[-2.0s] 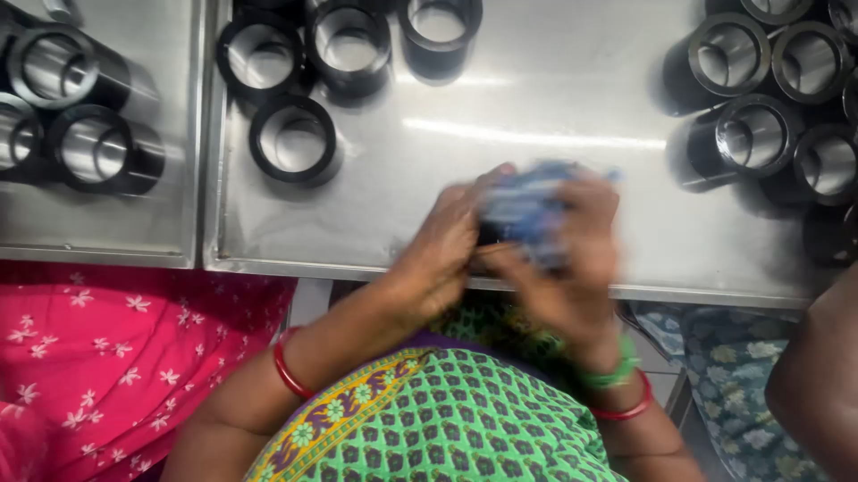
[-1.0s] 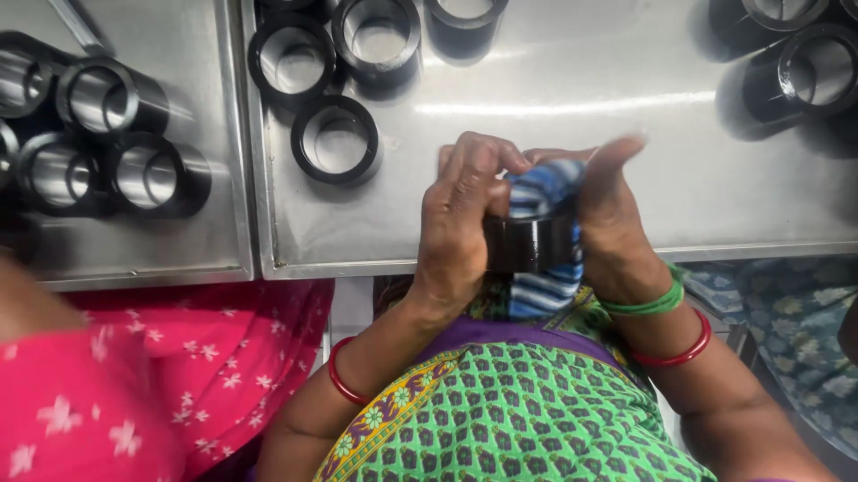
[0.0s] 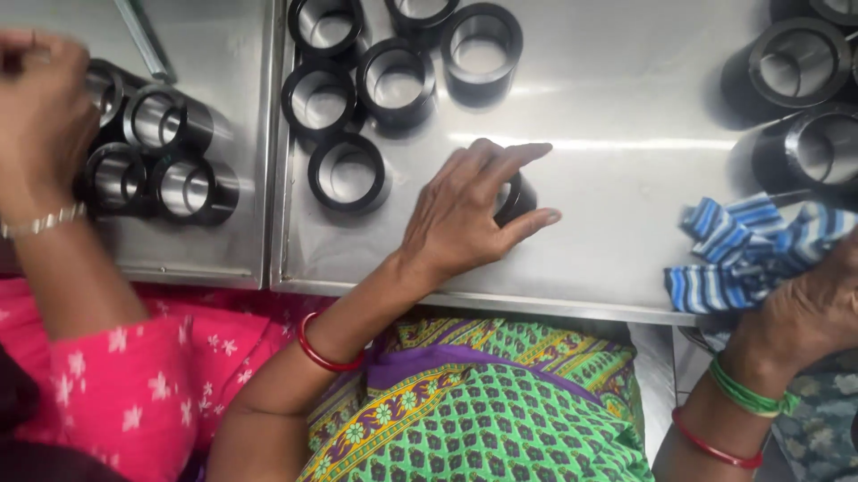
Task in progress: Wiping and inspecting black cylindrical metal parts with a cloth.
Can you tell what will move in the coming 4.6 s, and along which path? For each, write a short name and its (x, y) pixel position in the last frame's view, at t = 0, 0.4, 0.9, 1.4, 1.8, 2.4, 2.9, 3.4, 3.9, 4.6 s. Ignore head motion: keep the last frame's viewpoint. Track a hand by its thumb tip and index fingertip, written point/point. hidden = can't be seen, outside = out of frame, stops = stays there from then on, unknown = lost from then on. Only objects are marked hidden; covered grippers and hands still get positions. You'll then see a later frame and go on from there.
blue striped cloth: (751, 252) (762, 270) (759, 257) (774, 268) (771, 268) (717, 298) (741, 300) (795, 250) (792, 265) (523, 206)
black metal cylinder: (504, 197) (475, 133) (453, 85) (463, 96) (450, 86) stops
black metal cylinder: (798, 63) (798, 63) (798, 63) (798, 63) (798, 63) (611, 100) (626, 121) (626, 121) (540, 163) (494, 257)
black metal cylinder: hidden hidden outside outside outside (711, 71) (715, 90) (668, 154) (600, 198) (600, 198)
black metal cylinder: (821, 150) (821, 150) (821, 150) (821, 150) (821, 150) (719, 152) (603, 273) stops
black metal cylinder: hidden hidden outside outside outside outside (785, 11) (742, 54) (656, 136) (656, 136)
black metal cylinder: hidden hidden hidden outside outside outside outside outside (625, 68) (625, 68)
black metal cylinder: hidden hidden hidden outside outside outside outside outside (716, 77) (716, 77)
left hand: (560, 217)/(547, 145) (516, 181)/(513, 100) (498, 135)/(492, 53) (514, 115)/(503, 46) (596, 113)/(597, 50) (825, 26)/outside outside (791, 69)/(759, 4) (571, 240)/(549, 200) (448, 207)/(473, 231)
right hand: outside/(809, 260) outside/(800, 284) (852, 225)/(796, 267) (819, 240)/(803, 276) (836, 237)/(801, 274) outside outside outside/(846, 221) (854, 237)/(797, 263) (520, 194)/(520, 194)

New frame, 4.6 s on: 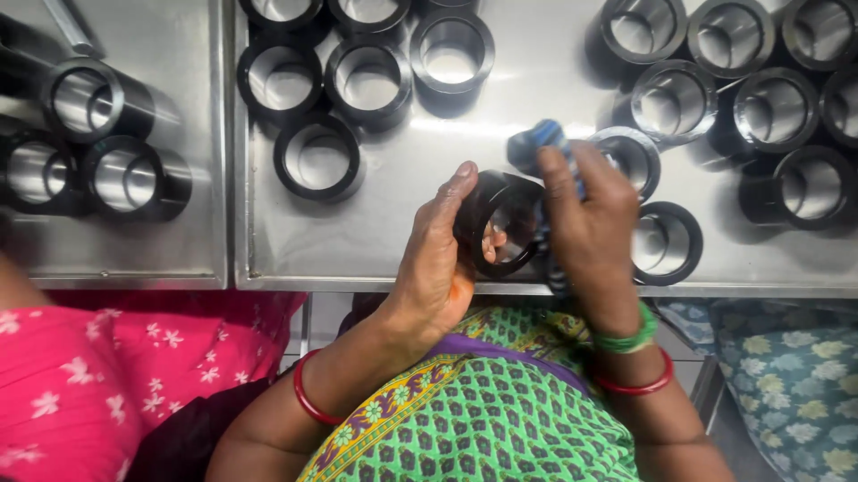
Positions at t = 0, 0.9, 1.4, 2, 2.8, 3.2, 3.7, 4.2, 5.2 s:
blue striped cloth: (543, 167) (551, 227) (508, 190) (558, 201) (724, 272) (542, 191) (553, 204) (549, 241) (746, 248)
black metal cylinder: (503, 224) (522, 247) (470, 205) (488, 210) (391, 177) stops
black metal cylinder: (622, 165) (622, 165) (622, 165) (622, 165) (580, 176) (514, 232) (535, 262) (532, 234) (507, 216)
left hand: (462, 172)/(488, 196) (477, 149)/(523, 172) (435, 148)/(491, 143) (481, 166)/(520, 146) (567, 243)/(572, 204) (531, 191)/(552, 202) (500, 183)/(513, 209) (482, 159)/(521, 175) (498, 168)/(553, 194)
right hand: (543, 154)/(538, 155) (628, 162)/(568, 203) (457, 239)/(506, 196) (562, 231)/(553, 202) (751, 265)/(757, 232) (491, 231)/(516, 187) (563, 181)/(539, 198) (618, 144)/(542, 190) (820, 258)/(793, 255)

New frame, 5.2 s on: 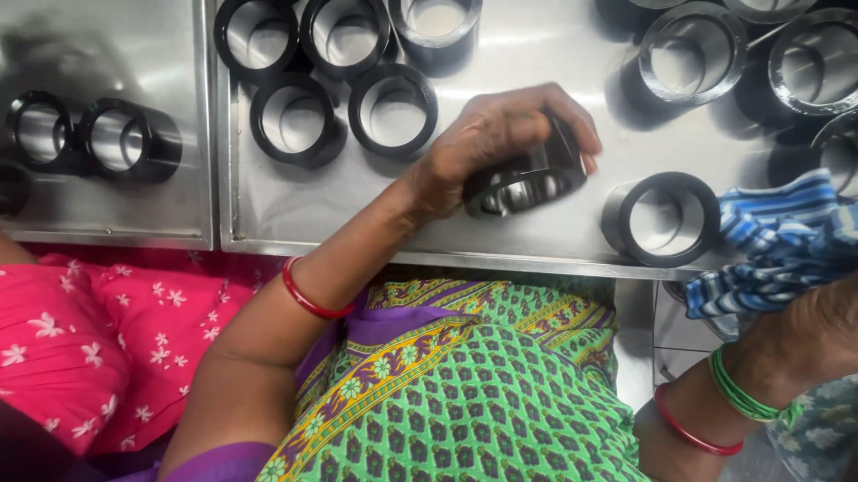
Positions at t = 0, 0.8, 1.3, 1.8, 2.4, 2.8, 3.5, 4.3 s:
blue striped cloth: (778, 244) (784, 241) (547, 169) (628, 211) (637, 222) (657, 233) (719, 220) (764, 251)
black metal cylinder: (526, 171) (488, 107) stops
black metal cylinder: (668, 218) (657, 211) (541, 211) (624, 259) (601, 230) (582, 212) (474, 196) (353, 207)
black metal cylinder: (692, 52) (692, 52) (692, 52) (692, 52) (692, 52) (692, 52) (692, 52) (675, 82)
left hand: (520, 121)/(576, 159) (639, 255)/(651, 240) (534, 151)/(566, 158) (564, 135)/(599, 190) (545, 149)/(586, 182) (531, 135)/(603, 161) (514, 219)/(510, 187) (623, 155)/(673, 90)
right hand: outside/(830, 254) outside/(843, 227) (495, 205)/(535, 171) (718, 156)/(650, 187) (739, 201)/(654, 214) (729, 247)/(692, 239) (848, 235)/(760, 236) (773, 249)/(829, 220)

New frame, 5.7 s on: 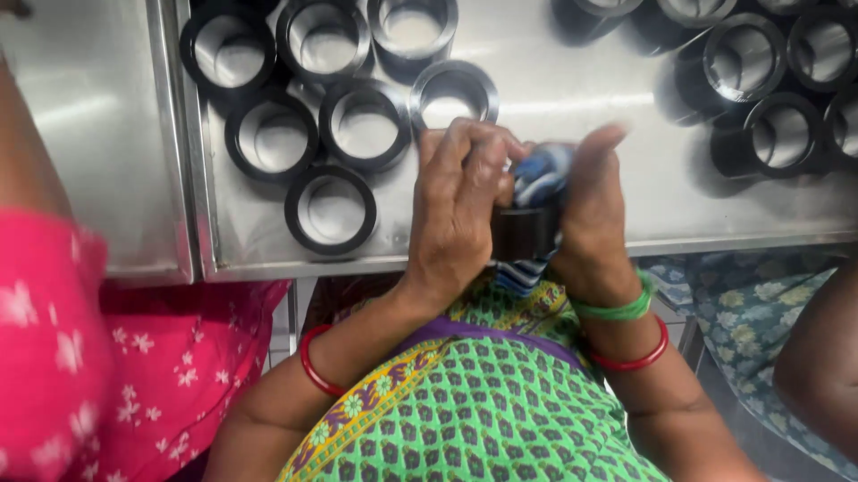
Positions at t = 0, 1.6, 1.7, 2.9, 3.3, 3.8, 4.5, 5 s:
blue striped cloth: (536, 187) (691, 193) (690, 197) (599, 212) (616, 207) (633, 190) (704, 197) (711, 207)
black metal cylinder: (523, 230) (405, 222) stops
black metal cylinder: hidden hidden (600, 19) (604, 260) (605, 254) (602, 195) outside outside
black metal cylinder: (666, 9) (666, 9) (666, 9) (666, 9) (666, 9) (666, 9) (666, 9) (580, 121)
left hand: (494, 146)/(511, 153) (573, 86)/(593, 42) (575, 44)/(578, 8) (540, 173)/(524, 229) (564, 161)/(579, 187) (557, 128)/(593, 137) outside (614, 168)/(620, 134)
right hand: (593, 147)/(513, 167) (745, 156)/(710, 195) (733, 162)/(702, 191) (647, 160)/(583, 197) (669, 202)/(623, 188) (634, 202)/(630, 205) (779, 181)/(732, 216) (781, 184)/(725, 214)

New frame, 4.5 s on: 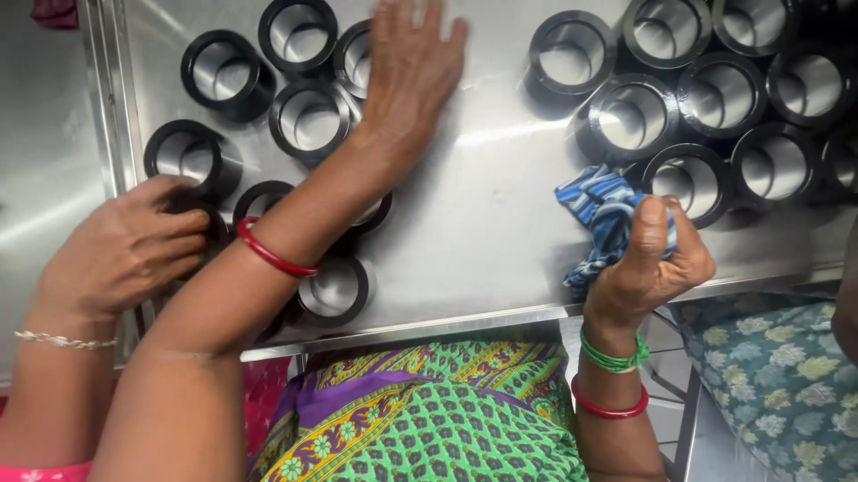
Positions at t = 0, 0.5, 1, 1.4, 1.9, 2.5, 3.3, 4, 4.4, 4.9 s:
blue striped cloth: (606, 221) (612, 230) (510, 174) (502, 248) (490, 279) (577, 230) (649, 245) (527, 221) (520, 235) (504, 223)
black metal cylinder: (572, 51) (501, 160) (482, 249) (459, 306) (454, 237) (431, 184) (371, 127) stops
black metal cylinder: (631, 116) (631, 116) (631, 116) (631, 116) (631, 116) (631, 116) (547, 183) (412, 329) (393, 334) (429, 248)
left hand: (422, 58)/(449, 27) (532, 199)/(530, 168) (469, 188)/(501, 221) (426, 201)/(471, 216) (410, 157)/(465, 177) (487, 214)/(480, 155) (576, 224)/(576, 202) (463, 193)/(477, 214) (493, 203)/(493, 221) (418, 166)/(467, 170)
right hand: (661, 202)/(639, 235) (661, 205)/(629, 234) (527, 172)/(512, 188) (552, 185)/(489, 222) (579, 165)/(484, 192) (585, 184)/(576, 198) (719, 234)/(672, 209) (541, 197)/(513, 227) (527, 190)/(520, 228) (575, 210)/(520, 171)

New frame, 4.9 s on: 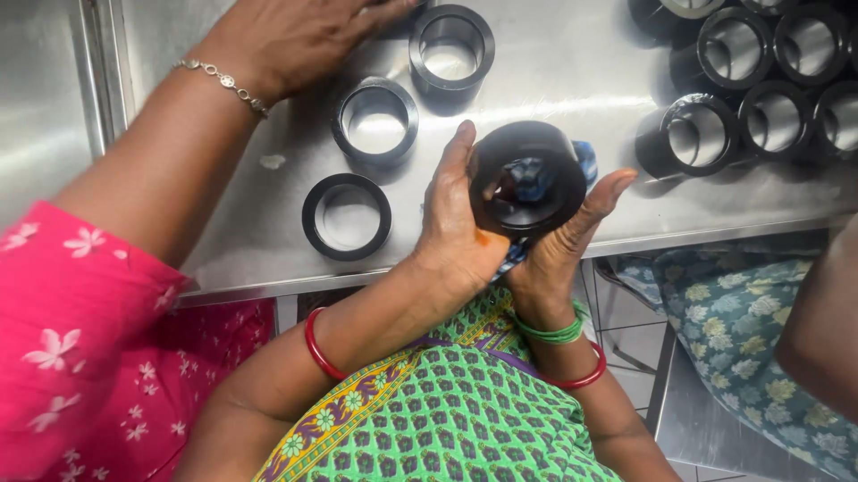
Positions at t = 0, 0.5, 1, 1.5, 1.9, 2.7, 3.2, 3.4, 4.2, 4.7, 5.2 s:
blue striped cloth: (550, 187) (563, 189) (662, 219) (688, 221) (680, 225) (749, 202) (772, 202) (767, 198) (737, 214) (677, 186) (559, 151)
black metal cylinder: (450, 48) (450, 48) (450, 48) (450, 48) (450, 48) (325, 46) (368, 46) (368, 46) hidden hidden hidden
black metal cylinder: (526, 178) (559, 163) (518, 206) (493, 184) (493, 201) (357, 137) (367, 120) (367, 120) hidden hidden hidden
black metal cylinder: hidden hidden hidden hidden (696, 29) (696, 29) (696, 29) (696, 29) (647, 41) (536, 50) (497, 81)
black metal cylinder: hidden hidden hidden hidden (736, 93) (736, 93) (736, 93) (736, 93) (692, 117) (592, 112) (535, 131)
black metal cylinder: (697, 134) (697, 134) (697, 134) (697, 134) (697, 134) (697, 134) (697, 134) (697, 134) (642, 197) (559, 218) (559, 218)
black metal cylinder: hidden hidden hidden hidden hidden hidden outside outside (735, 44) (629, 32) (583, 55)
left hand: (465, 126)/(517, 134) (485, 124)/(523, 143) (473, 114)/(570, 136) (536, 197)/(548, 176) (527, 252)/(537, 181) (357, 170)/(324, 101) (552, 121)/(561, 93) (700, 151)/(735, 105) (718, 162)/(738, 106) (639, 151)/(638, 100) (528, 85)/(530, 55)
right hand: (633, 174)/(566, 140) (640, 145)/(575, 146) (687, 199)/(659, 212) (755, 169)/(721, 217) (735, 180)/(699, 221) (782, 148)/(778, 167) (745, 180)/(784, 192) (739, 187)/(758, 199) (740, 200)/(754, 209) (664, 179)/(693, 185) (727, 110)/(723, 83)

